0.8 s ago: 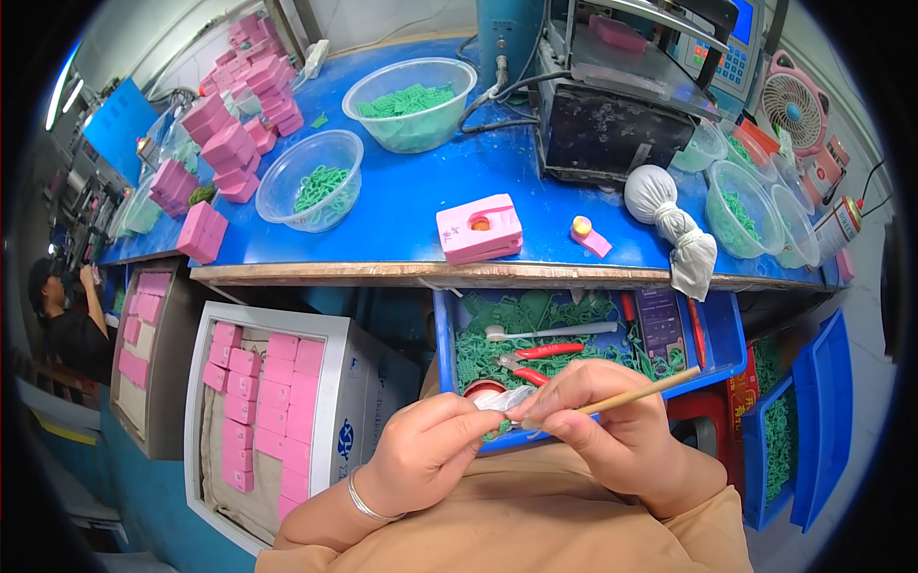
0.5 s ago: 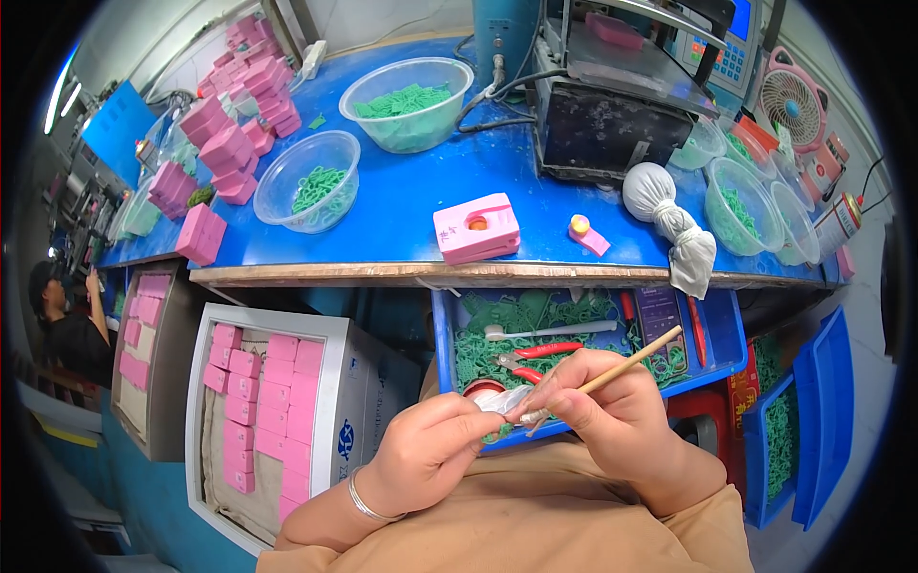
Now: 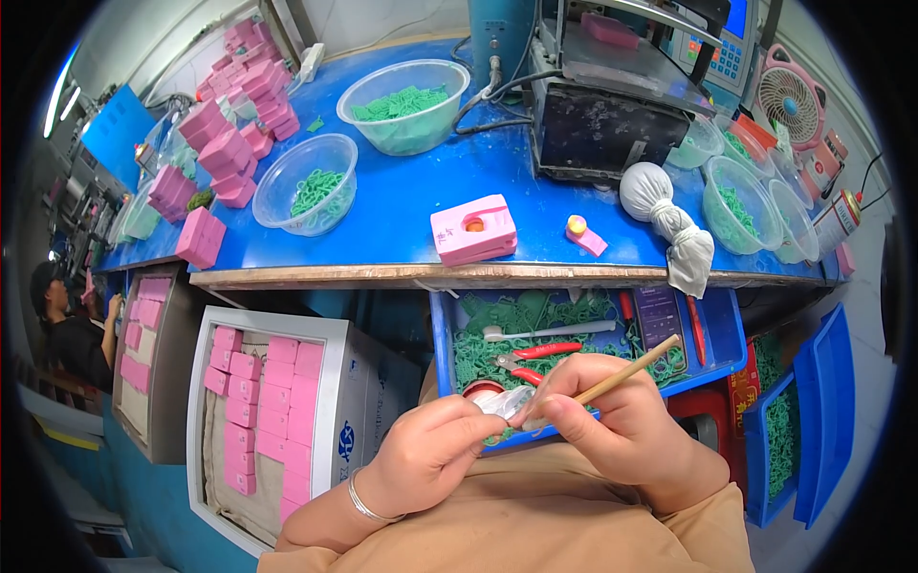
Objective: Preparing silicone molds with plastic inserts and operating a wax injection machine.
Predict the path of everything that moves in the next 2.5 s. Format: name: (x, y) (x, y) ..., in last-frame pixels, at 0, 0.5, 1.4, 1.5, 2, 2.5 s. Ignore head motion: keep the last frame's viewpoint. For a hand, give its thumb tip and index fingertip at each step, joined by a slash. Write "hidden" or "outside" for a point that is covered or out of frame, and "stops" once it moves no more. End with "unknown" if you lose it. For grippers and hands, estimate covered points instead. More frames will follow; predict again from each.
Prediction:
wooden-handled carving tool: (605, 384) (603, 397) (621, 446) stops
right hand: (544, 406)/(538, 411) (529, 424)/(534, 415) (536, 451)/(541, 424) (533, 448)/(539, 425) (540, 441)/(541, 423) (543, 438)/(539, 431)

